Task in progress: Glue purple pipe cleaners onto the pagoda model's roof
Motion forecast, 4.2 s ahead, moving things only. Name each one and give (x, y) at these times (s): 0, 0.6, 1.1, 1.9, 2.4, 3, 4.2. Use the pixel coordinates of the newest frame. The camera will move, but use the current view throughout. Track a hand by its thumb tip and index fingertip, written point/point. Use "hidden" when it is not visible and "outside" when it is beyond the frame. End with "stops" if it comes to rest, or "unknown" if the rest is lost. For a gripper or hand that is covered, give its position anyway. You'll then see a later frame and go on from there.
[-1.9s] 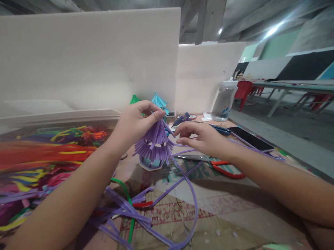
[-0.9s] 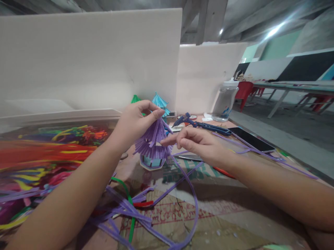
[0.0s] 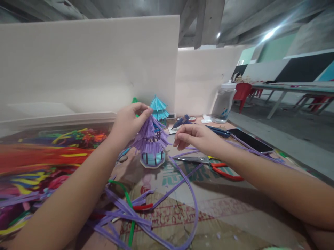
purple pipe cleaner pagoda model: (152, 141) (154, 157) (154, 157) (154, 157) (154, 157) (154, 157) (163, 143)
left hand: (152, 110)/(151, 114) (177, 138)/(180, 132) (181, 136)/(180, 137) (172, 131)/(169, 131) (178, 139)/(171, 138) (158, 106)/(149, 110) (159, 109)/(159, 115)
right hand: (174, 136)/(177, 142) (180, 124)/(176, 125) (180, 126)/(177, 124) (181, 123)/(176, 125) (175, 141)/(173, 141) (180, 134)/(188, 148) (180, 139)/(174, 139)

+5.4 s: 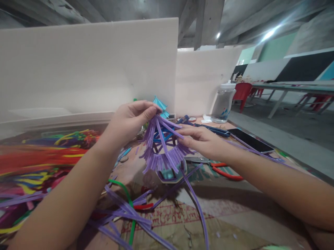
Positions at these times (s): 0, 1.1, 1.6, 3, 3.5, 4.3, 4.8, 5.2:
left hand: (161, 108)/(161, 112) (174, 121)/(176, 125) (173, 120)/(175, 124) (168, 119)/(169, 124) (170, 120)/(171, 125) (169, 118)/(170, 122) (164, 113)/(165, 117) (169, 116)/(170, 120)
right hand: (176, 139)/(168, 141) (177, 147)/(175, 150) (176, 149)/(174, 149) (173, 135)/(171, 142) (184, 142)/(173, 144) (181, 139)/(172, 137) (175, 141)/(171, 144) (170, 148)/(172, 149)

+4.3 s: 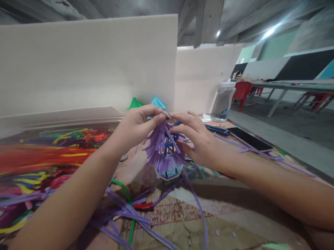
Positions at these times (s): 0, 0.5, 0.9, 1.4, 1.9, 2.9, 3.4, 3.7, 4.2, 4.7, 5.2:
left hand: (168, 117)/(169, 121) (163, 112)/(164, 116) (168, 115)/(170, 119) (166, 114)/(167, 118) (160, 110)/(162, 113) (167, 113)/(169, 116) (167, 114)/(168, 117) (165, 113)/(166, 117) stops
right hand: (180, 138)/(171, 136) (174, 140)/(170, 143) (169, 147)/(171, 148) (170, 145)/(176, 147) (173, 139)/(175, 143) (170, 147)/(172, 149) (169, 147)/(181, 149) (169, 148)/(175, 149) (173, 140)/(169, 146) (169, 149)/(172, 146) (171, 143)/(169, 147)

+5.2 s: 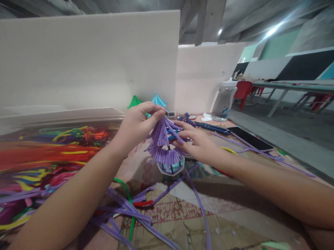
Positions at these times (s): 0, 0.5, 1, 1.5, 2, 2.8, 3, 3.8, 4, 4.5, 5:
purple pipe cleaner pagoda model: (166, 145) (159, 137) (160, 139) (164, 140) (157, 141) (158, 143) (160, 145) (155, 140) (155, 140) (155, 139) (159, 143)
left hand: (165, 111)/(166, 115) (156, 107)/(158, 110) (157, 108)/(159, 110) (155, 101)/(156, 104) (157, 104)/(161, 107) (165, 108)/(167, 111) (168, 110)/(170, 112) (159, 104)/(160, 108) (159, 104)/(160, 108) (161, 105)/(162, 109) (167, 110)/(169, 112)
right hand: (172, 142)/(170, 145) (184, 126)/(183, 133) (179, 144)/(180, 146) (180, 145)/(178, 146) (180, 145)/(179, 147) (173, 139)/(169, 137) (172, 140)/(170, 140) (176, 134)/(178, 137) (174, 140)/(172, 142) (171, 148)/(171, 150) (179, 136)/(181, 141)

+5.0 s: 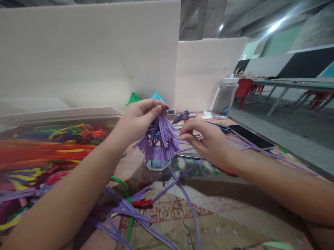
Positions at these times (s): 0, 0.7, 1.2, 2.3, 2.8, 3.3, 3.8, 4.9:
purple pipe cleaner pagoda model: (159, 141) (164, 146) (163, 147) (160, 142) (153, 132) (155, 135) (157, 137) (166, 143)
left hand: (166, 106)/(169, 109) (174, 110)/(175, 113) (174, 111)/(177, 114) (163, 102)/(164, 105) (151, 98)/(151, 99) (152, 99)/(153, 100) (154, 100)/(156, 102) (165, 107)/(166, 108)
right hand: (179, 134)/(182, 139) (178, 133)/(174, 132) (186, 126)/(184, 129) (186, 120)/(187, 124) (185, 130)/(179, 129) (194, 129)/(190, 135) (185, 126)/(181, 129) (184, 133)/(181, 135)

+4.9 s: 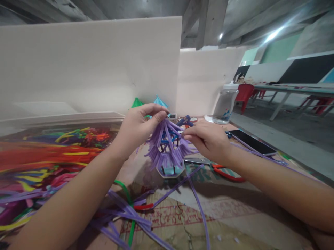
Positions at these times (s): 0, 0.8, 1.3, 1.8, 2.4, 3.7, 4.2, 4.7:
purple pipe cleaner pagoda model: (168, 148) hidden hidden hidden (165, 142) (163, 143) (163, 144) (164, 153)
small metal snips: (190, 142) (190, 142) (190, 142) (190, 142) (190, 142) (190, 142) (182, 138) (172, 134)
left hand: (167, 113)/(168, 114) (181, 113)/(194, 137) unknown

